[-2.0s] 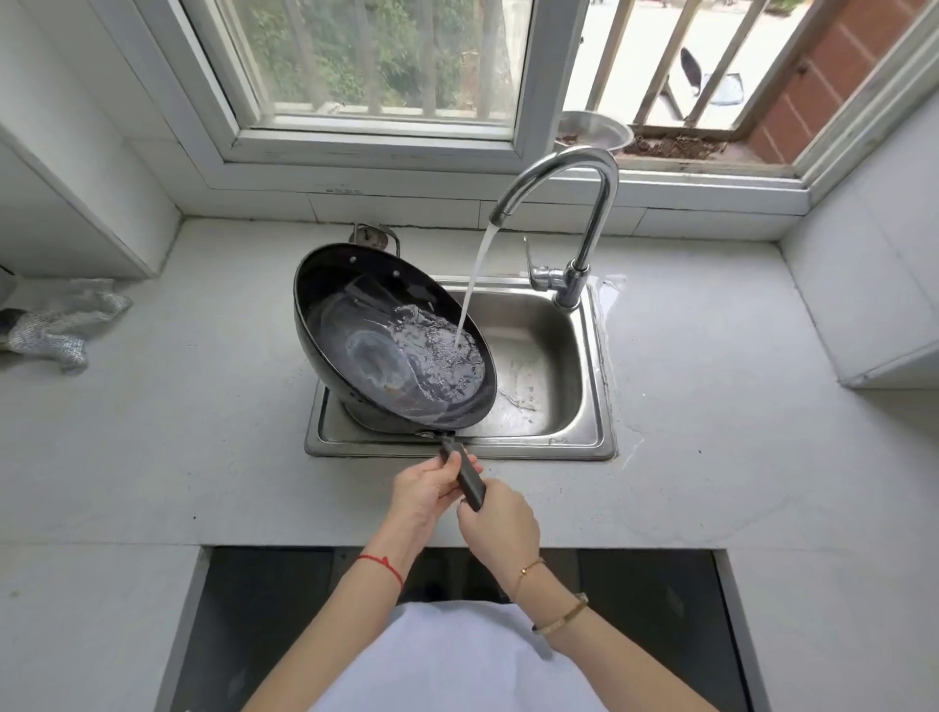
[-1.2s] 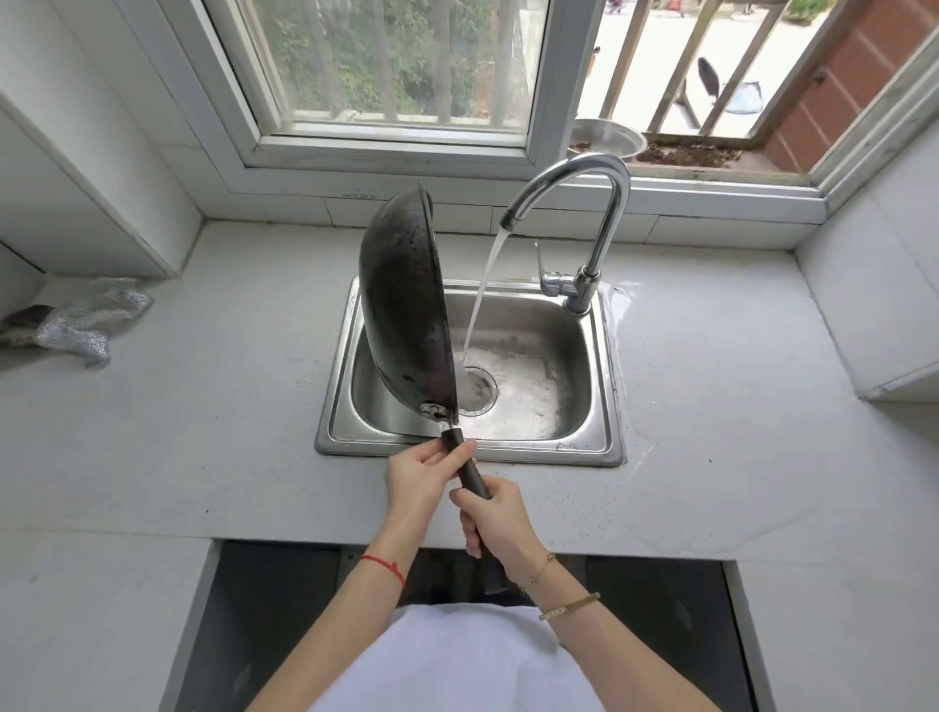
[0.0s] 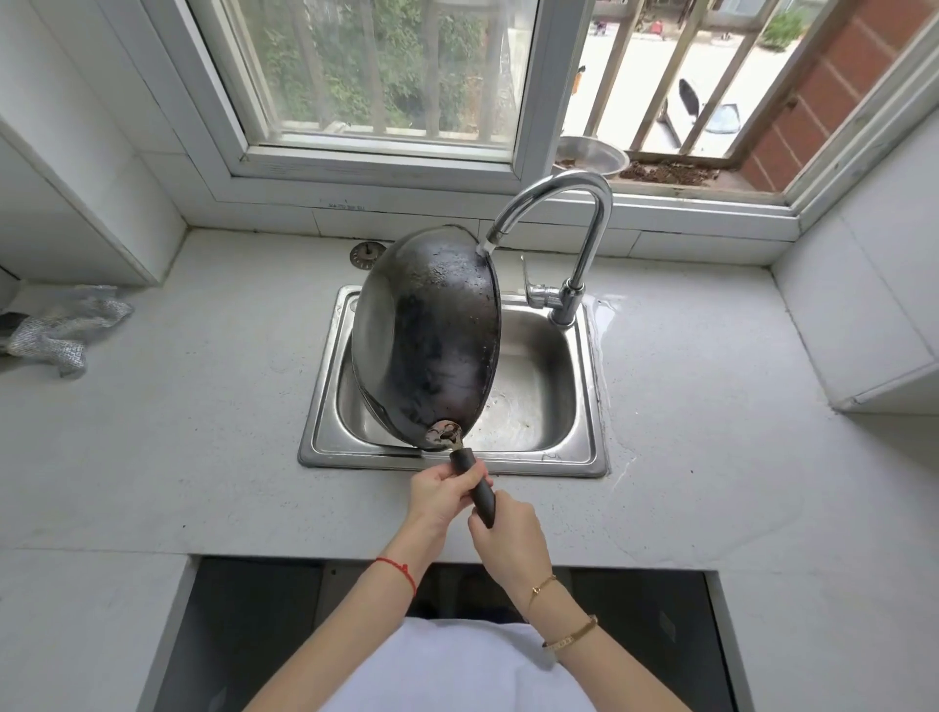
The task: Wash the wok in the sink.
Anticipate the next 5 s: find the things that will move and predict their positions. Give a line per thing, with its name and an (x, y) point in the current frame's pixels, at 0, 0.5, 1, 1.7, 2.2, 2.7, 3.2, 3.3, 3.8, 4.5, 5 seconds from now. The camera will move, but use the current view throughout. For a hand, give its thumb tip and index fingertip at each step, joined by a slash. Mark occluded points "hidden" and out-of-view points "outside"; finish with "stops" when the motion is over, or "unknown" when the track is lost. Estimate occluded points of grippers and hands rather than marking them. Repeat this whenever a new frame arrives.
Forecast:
black wok with long handle: (427, 335) (458, 333) (459, 326) (456, 329) (445, 329) stops
left hand: (483, 467)/(484, 472) (494, 460)/(489, 452) (496, 448)/(488, 447) (485, 455)/(479, 449) (473, 453)/(470, 449) (470, 451)/(469, 449) (469, 453)/(468, 449) (470, 453)/(468, 449) (469, 454)/(469, 447) stops
right hand: (474, 511)/(479, 514) (473, 498)/(473, 511) (471, 480)/(471, 501) (459, 481)/(460, 498) (448, 483)/(448, 504) (445, 484)/(445, 504) (444, 483)/(444, 500) (444, 482)/(443, 499) (447, 484)/(446, 503) (452, 482)/(452, 504) (455, 486)/(455, 503)

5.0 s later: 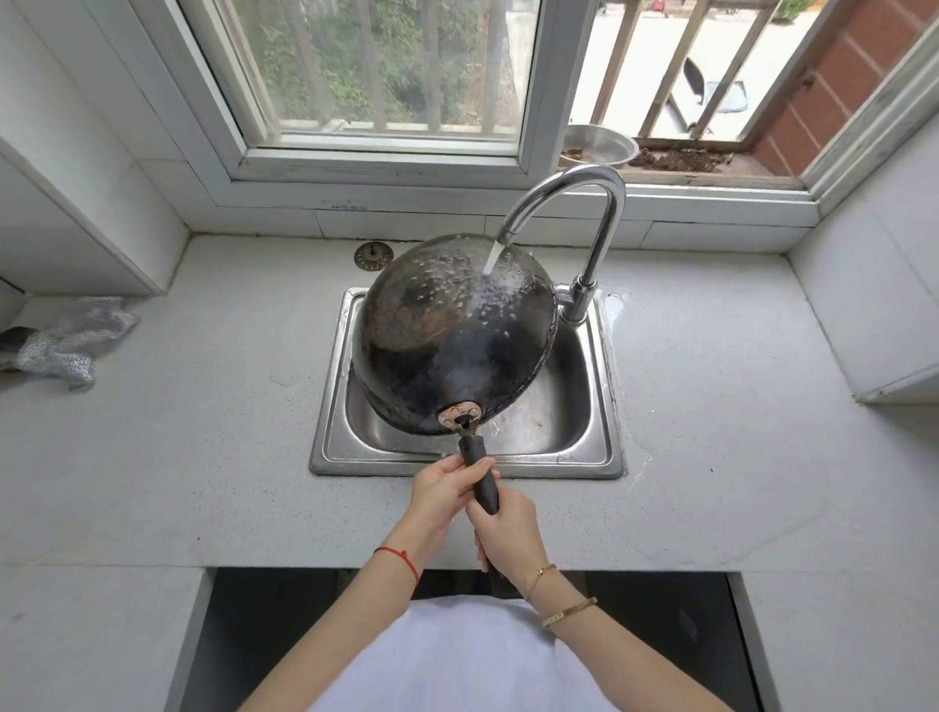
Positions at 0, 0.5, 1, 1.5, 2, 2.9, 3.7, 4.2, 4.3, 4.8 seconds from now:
black wok with long handle: (453, 332) (453, 338) (449, 344) (438, 337) (394, 338) (454, 328) (436, 346) (435, 347) (437, 349) (435, 359)
left hand: (490, 463)/(490, 456) (491, 473)/(492, 462) (485, 482)/(492, 474) (479, 477)/(489, 470) (466, 479)/(485, 472) (492, 465)/(512, 462) (484, 483)/(498, 474) (479, 477)/(489, 470) (481, 481)/(491, 472) (480, 504)/(486, 491)
right hand: (470, 494)/(471, 511) (472, 501)/(473, 517) (471, 511)/(471, 523) (467, 506)/(470, 521) (457, 513)/(476, 528) (486, 511)/(487, 530) (460, 513)/(466, 524) (457, 520)/(456, 534) (460, 524)/(458, 540) (458, 542)/(458, 557)

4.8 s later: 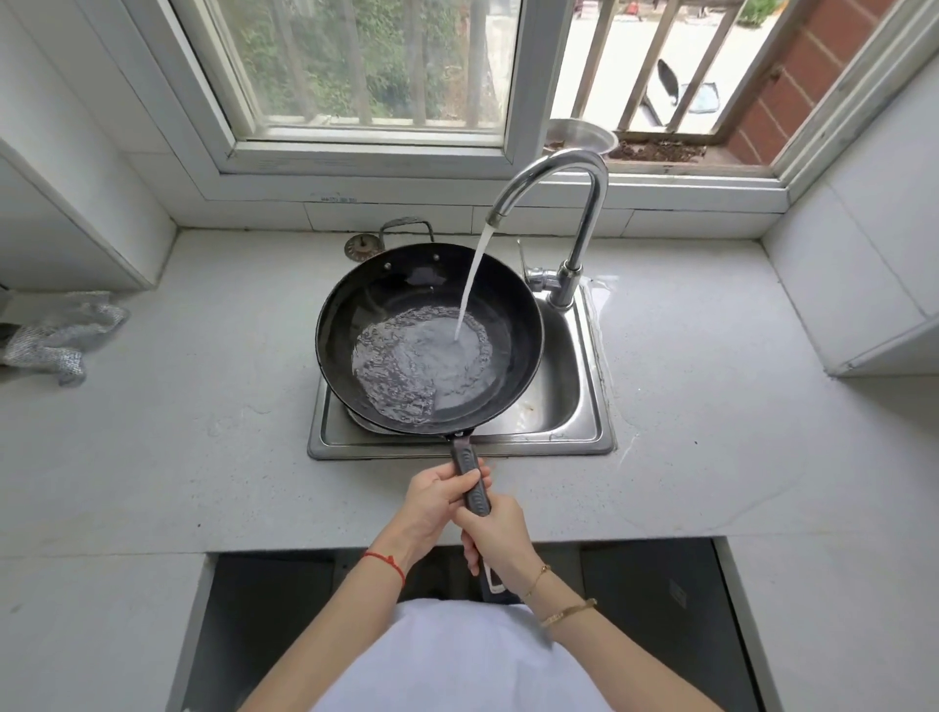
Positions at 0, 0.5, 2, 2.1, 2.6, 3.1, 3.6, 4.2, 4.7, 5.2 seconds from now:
left hand: (478, 478)/(483, 465) (478, 480)/(483, 470) (480, 484)/(481, 474) (480, 484)/(483, 473) (478, 482)/(481, 474) (481, 483)/(482, 482) (487, 482)/(486, 479) (497, 486)/(502, 479) (487, 472)/(488, 474) (498, 479)/(502, 468)
right hand: (458, 513)/(459, 527) (454, 509)/(457, 525) (518, 277)/(516, 239) (517, 280)/(519, 240) (513, 283)/(530, 261) (465, 508)/(483, 504) (457, 511)/(459, 528) (476, 517)/(478, 538) (463, 515)/(465, 533) (483, 516)/(484, 535)

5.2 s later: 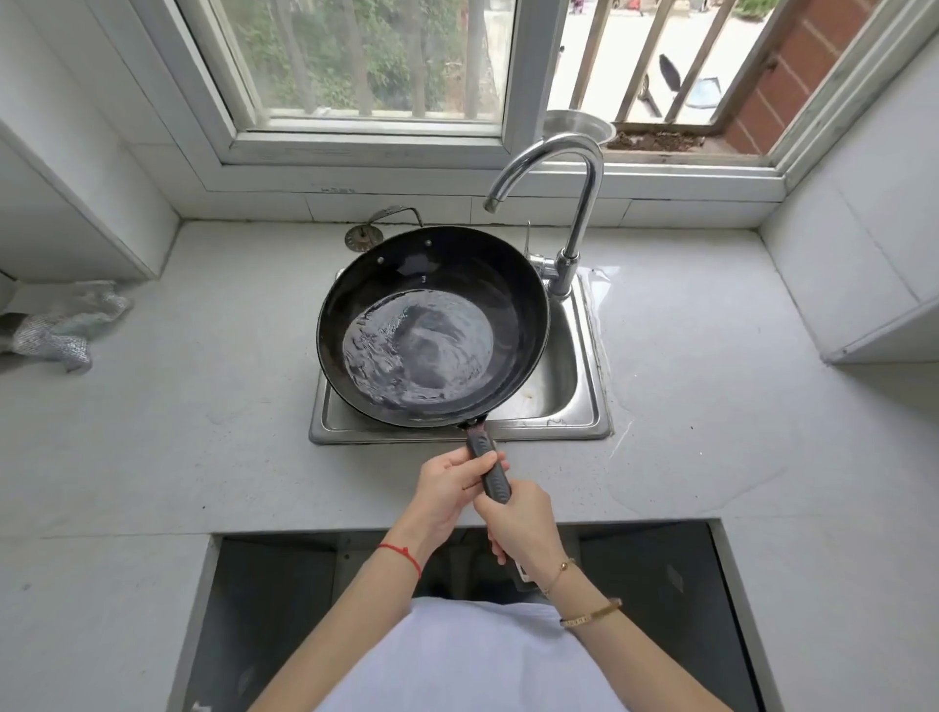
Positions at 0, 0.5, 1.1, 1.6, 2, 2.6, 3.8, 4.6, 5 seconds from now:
black wok with long handle: (433, 326) (427, 321) (431, 308) (433, 317) (411, 309) (403, 297) (378, 270) (412, 264) (408, 239)
left hand: (495, 458)/(500, 449) (489, 441)/(492, 443) (498, 442)/(498, 440) (495, 443)/(499, 441) (478, 442)/(476, 442) (458, 426)/(478, 420) (463, 425)/(460, 426) (466, 416)/(457, 425) (466, 402)/(454, 410)
right hand: (481, 495)/(482, 512) (471, 483)/(471, 501) (481, 484)/(484, 499) (479, 479)/(479, 496) (457, 477)/(462, 494) (451, 480)/(466, 491) (448, 466)/(455, 479) (429, 467)/(443, 485) (425, 458)/(443, 476)

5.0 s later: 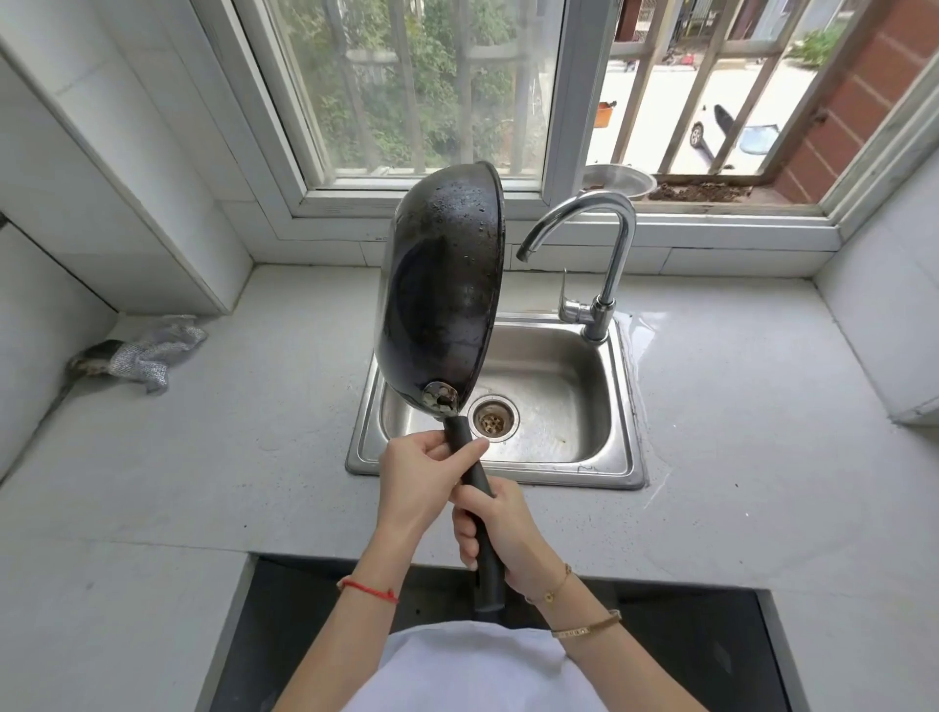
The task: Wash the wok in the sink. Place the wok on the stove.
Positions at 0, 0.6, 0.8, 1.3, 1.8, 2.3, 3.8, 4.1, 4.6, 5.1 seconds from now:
black wok with long handle: (440, 288) (446, 284) (444, 286) (439, 286) (431, 269) (408, 300) (335, 425) (392, 472) (786, 664) outside
left hand: (488, 442)/(476, 449) (494, 440)/(485, 447) (494, 439)/(482, 447) (488, 437)/(476, 448) (483, 436)/(473, 432) (491, 458)/(485, 453) (413, 612)/(424, 586) outside/(453, 696) outside outside
right hand: (445, 495)/(461, 514) (450, 495)/(465, 517) (451, 493)/(463, 516) (447, 498)/(461, 521) (444, 490)/(458, 512) (465, 505)/(471, 517) (387, 659)/(387, 668) outside outside outside

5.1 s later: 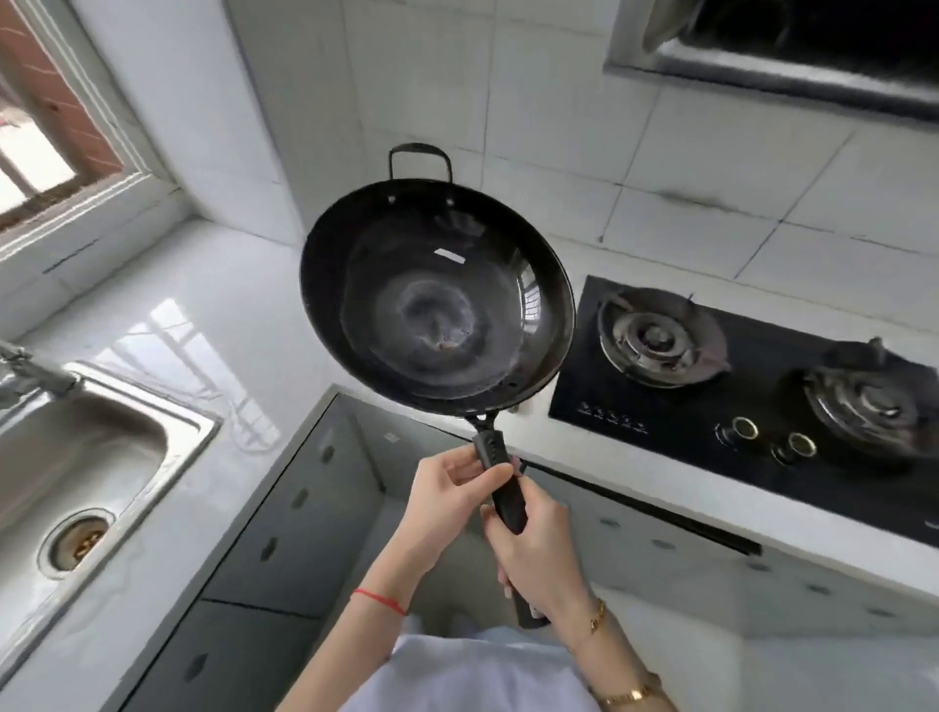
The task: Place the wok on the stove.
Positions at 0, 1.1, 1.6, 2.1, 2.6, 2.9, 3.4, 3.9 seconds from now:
black wok with long handle: (437, 297) outside outside outside outside outside outside outside
left hand: (509, 471)/(514, 461) outside outside outside outside outside outside outside
right hand: (488, 508)/(486, 502) outside outside outside outside outside outside outside

